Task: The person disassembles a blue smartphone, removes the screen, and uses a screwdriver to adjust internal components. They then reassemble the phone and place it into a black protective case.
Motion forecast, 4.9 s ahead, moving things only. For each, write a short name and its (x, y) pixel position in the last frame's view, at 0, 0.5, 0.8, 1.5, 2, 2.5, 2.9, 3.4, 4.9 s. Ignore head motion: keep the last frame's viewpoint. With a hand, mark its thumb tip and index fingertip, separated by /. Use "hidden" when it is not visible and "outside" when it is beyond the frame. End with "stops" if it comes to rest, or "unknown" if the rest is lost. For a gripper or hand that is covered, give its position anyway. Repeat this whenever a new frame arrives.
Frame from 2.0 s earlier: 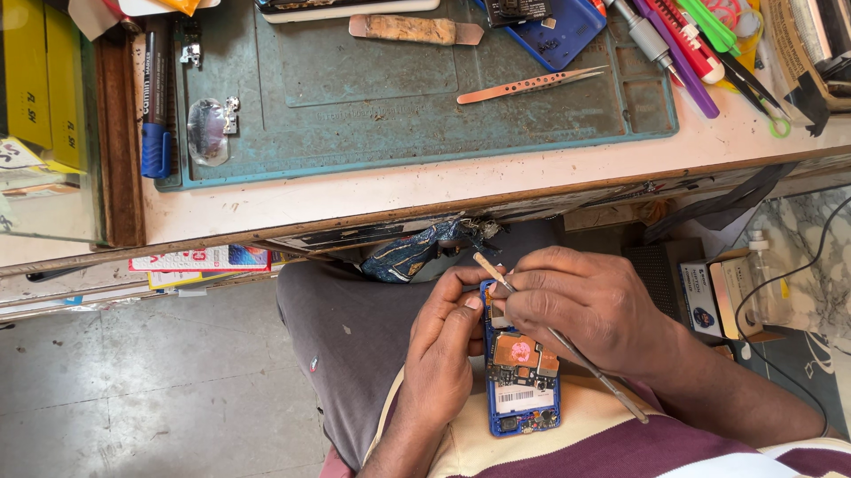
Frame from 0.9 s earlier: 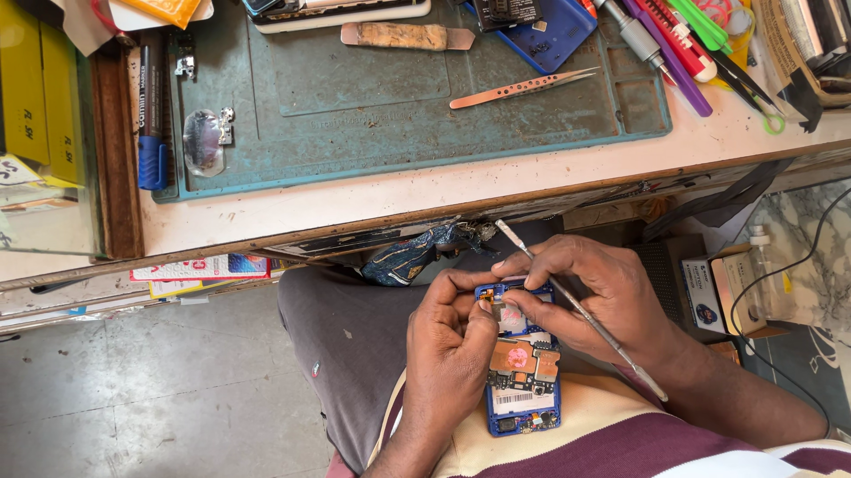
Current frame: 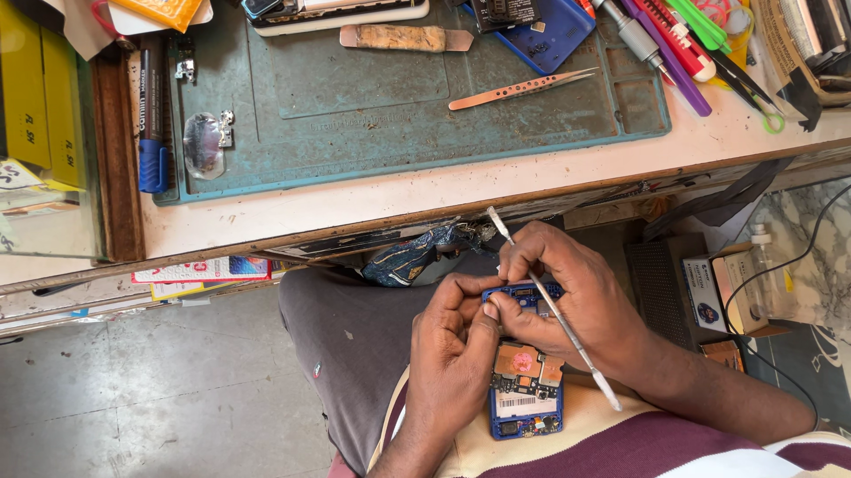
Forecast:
phone motherboard with copper shields: (527, 370) (524, 371) (524, 371) (515, 359) (515, 341) (512, 306) (512, 302) (513, 305) (511, 309)
thin metal pry tool: (553, 308) (569, 302) (573, 302) (616, 378) (628, 361) (613, 332) (611, 321) (619, 318) (585, 320)
left hand: (492, 301)/(502, 288) (488, 305)/(496, 291) (485, 303)/(497, 291) (477, 290)/(488, 271) (461, 291)/(490, 272) (464, 291)/(488, 269) (464, 290)/(490, 270) (467, 292)/(491, 271) (479, 312)/(492, 275)
right hand: (496, 308)/(519, 276) (512, 299)/(524, 279) (512, 299)/(525, 282) (568, 406)/(550, 374) (558, 364)/(569, 344) (552, 321)/(558, 299) (551, 309)/(541, 283) (557, 301)/(538, 285) (549, 310)/(527, 282)

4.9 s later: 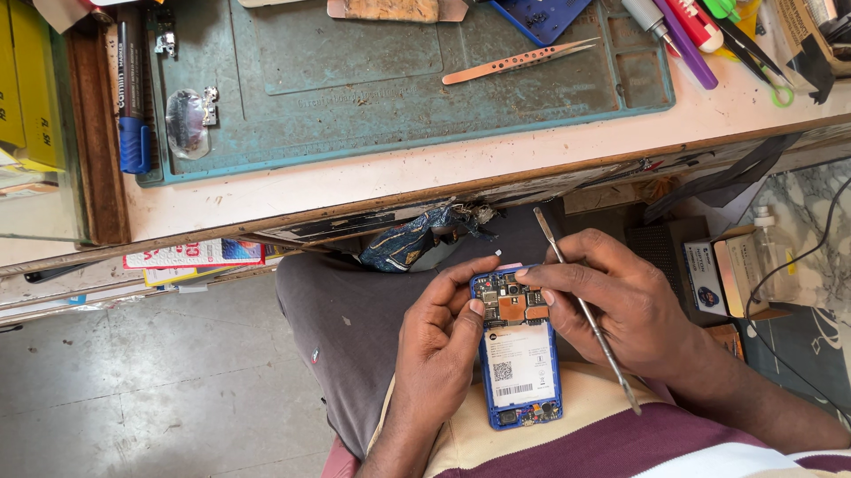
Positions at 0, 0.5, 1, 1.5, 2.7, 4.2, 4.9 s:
phone motherboard with copper shields: (511, 299) (505, 296) (508, 301) (504, 301) (514, 318) (513, 320) (510, 298)
thin metal pry tool: (586, 309) (601, 306) (615, 298) (611, 288) (622, 295) (618, 313) (617, 290)
left hand: (478, 302)/(491, 264) (472, 300)/(485, 262) (477, 306)/(487, 263) (477, 306)/(492, 270) (506, 321)/(510, 296) (507, 328)/(510, 298) (496, 308)/(512, 297)
right hand: (549, 299)/(527, 271) (543, 296)/(539, 277) (554, 300)/(561, 284) (551, 295)/(552, 275) (556, 298)/(542, 285) (544, 324)/(534, 307) (544, 302)/(528, 275)

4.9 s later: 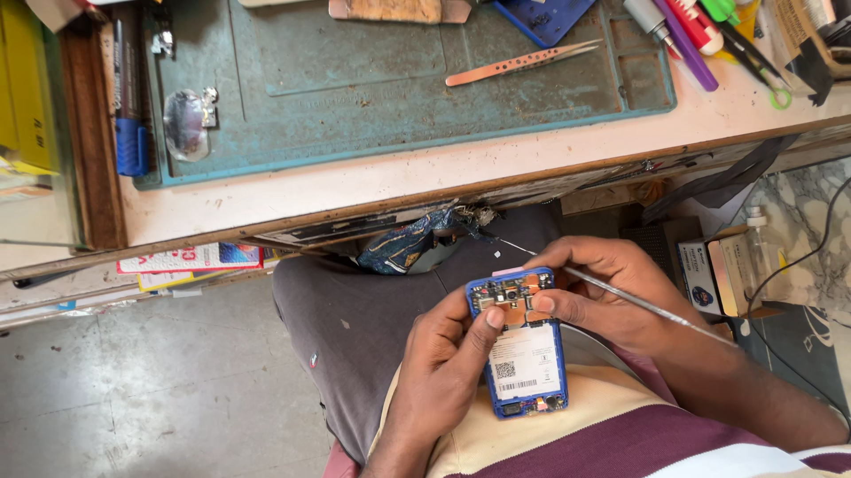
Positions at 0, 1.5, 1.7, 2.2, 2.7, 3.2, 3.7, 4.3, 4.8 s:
opened blue smartphone: (519, 343) (401, 306) (396, 308) (410, 323) (453, 313) (513, 388) (540, 392) (503, 408) (509, 404)
phone motherboard with copper shields: (509, 300) (376, 271) (371, 271) (386, 291) (435, 271) (499, 348) (526, 352) (485, 370) (491, 367)
thin metal pry tool: (616, 291) (536, 74) (536, 74) (536, 74) (536, 74) (536, 74) hidden hidden hidden
left hand: (496, 310)/(512, 299) (365, 282)/(378, 270) (354, 286)/(367, 275) (374, 306)/(385, 293) (421, 282)/(434, 277) (483, 360)/(494, 344) (508, 365)/(519, 355) (471, 382)/(484, 369) (478, 378)/(491, 368)
right hand: (544, 303)/(527, 277) (559, 327)/(564, 311) (591, 348)/(597, 326) (612, 357)/(623, 348) (624, 374)/(635, 352) (755, 425)/(733, 401) (757, 336)/(730, 328) (653, 350)/(637, 348) (705, 307)/(689, 302)

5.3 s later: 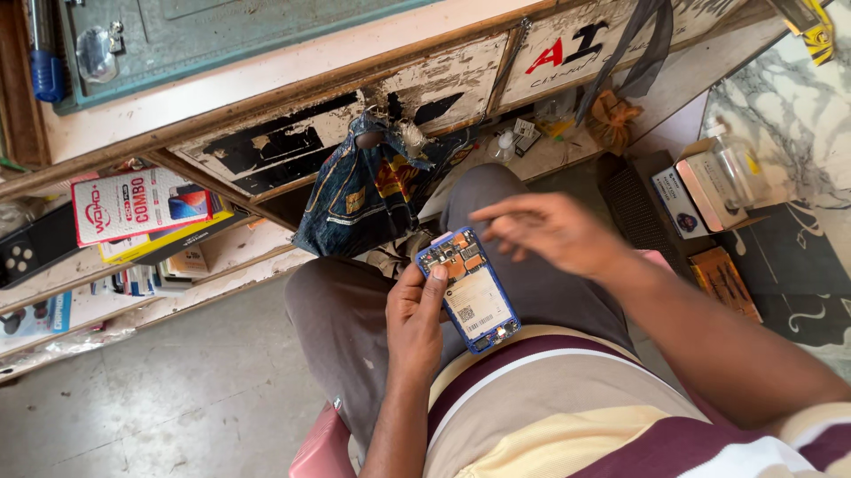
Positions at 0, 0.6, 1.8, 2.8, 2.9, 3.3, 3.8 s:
opened blue smartphone: (468, 289) (455, 265) (455, 272) (452, 273) (453, 273) (453, 274) (460, 271)
phone motherboard with copper shields: (455, 256) (446, 233) (449, 243) (447, 246) (449, 246) (448, 244) (451, 238)
left hand: (439, 267)/(451, 250) (432, 237)/(442, 225) (433, 243)/(442, 246) (432, 242)/(441, 246) (432, 242)/(441, 248) (431, 242)/(442, 244) (441, 248)/(449, 234)
right hand: (507, 227)/(487, 221) (462, 223)/(450, 217) (470, 232)/(457, 227) (475, 234)/(457, 230) (476, 231)/(459, 231) (469, 230)/(461, 231) (477, 228)/(460, 217)

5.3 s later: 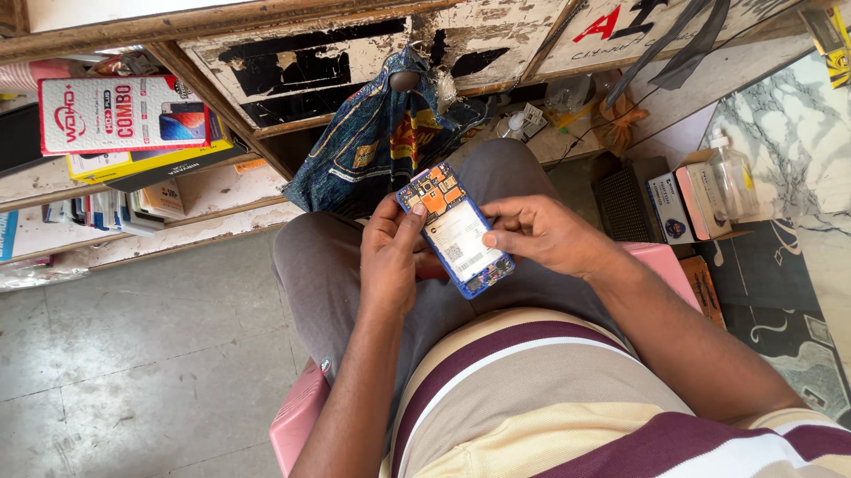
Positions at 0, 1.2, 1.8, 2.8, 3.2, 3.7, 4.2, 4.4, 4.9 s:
opened blue smartphone: (456, 231) (484, 268) (484, 279) (484, 282) (484, 280) (485, 277) (493, 277) (497, 275) (509, 275)
phone motherboard with copper shields: (432, 194) (464, 229) (471, 239) (472, 241) (470, 238) (475, 238) (486, 238) (492, 236) (504, 245)
left hand: (419, 207)/(426, 195) (459, 225)/(469, 211) (445, 218)/(481, 206) (447, 220)/(484, 209) (463, 246)/(483, 207) (465, 252)/(484, 213) (480, 268)/(490, 227) (481, 266)/(491, 226) (489, 270)/(498, 229)
right hand: (486, 242)/(468, 224) (476, 263)/(472, 249) (474, 270)/(477, 255) (473, 269)/(478, 254) (476, 265)/(481, 252) (481, 262)/(492, 216) (486, 263)/(487, 215) (492, 263)/(492, 212) (506, 275)/(506, 215)

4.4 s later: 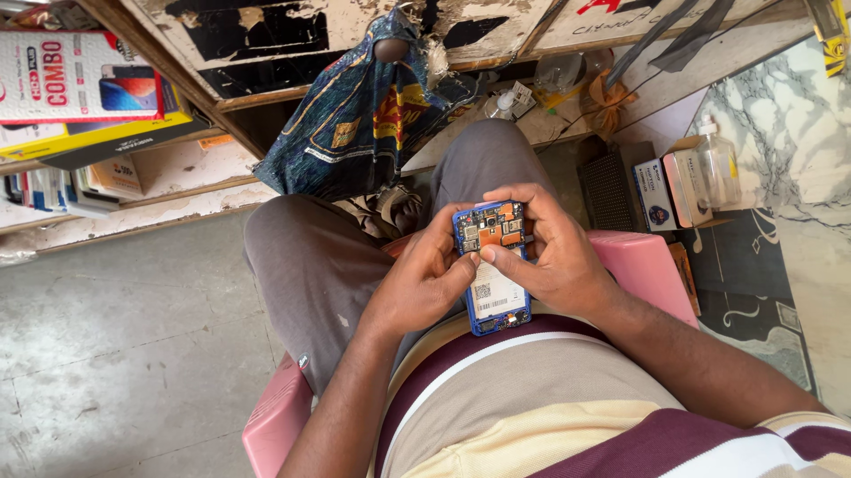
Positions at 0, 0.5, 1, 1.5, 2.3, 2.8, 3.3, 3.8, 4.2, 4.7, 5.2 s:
opened blue smartphone: (493, 268) (506, 269) (512, 266) (501, 261) (457, 206) (467, 208) (471, 207) (472, 207) (473, 210) (468, 208) (467, 221)
phone motherboard with copper shields: (489, 227) (502, 237) (508, 235) (495, 228) (415, 181) (418, 199) (421, 199) (424, 200) (427, 203) (418, 205) (421, 216)
left hand: (477, 258)/(489, 215) (486, 263)/(497, 220) (491, 260)/(500, 223) (480, 256)/(493, 207) (421, 211)/(407, 170) (436, 207)/(418, 192) (441, 206)/(422, 194) (443, 210)/(421, 192) (446, 212)/(424, 195) (443, 212)/(421, 198) (440, 220)/(420, 207)
right hand: (488, 255)/(490, 201) (503, 268)/(506, 205) (503, 263)/(509, 208) (501, 251)/(499, 183) (509, 254)/(495, 216) (538, 227)/(521, 201) (535, 223)/(523, 208) (534, 222)/(523, 209) (534, 223)/(523, 211) (529, 215)/(516, 203) (525, 219)/(509, 210)

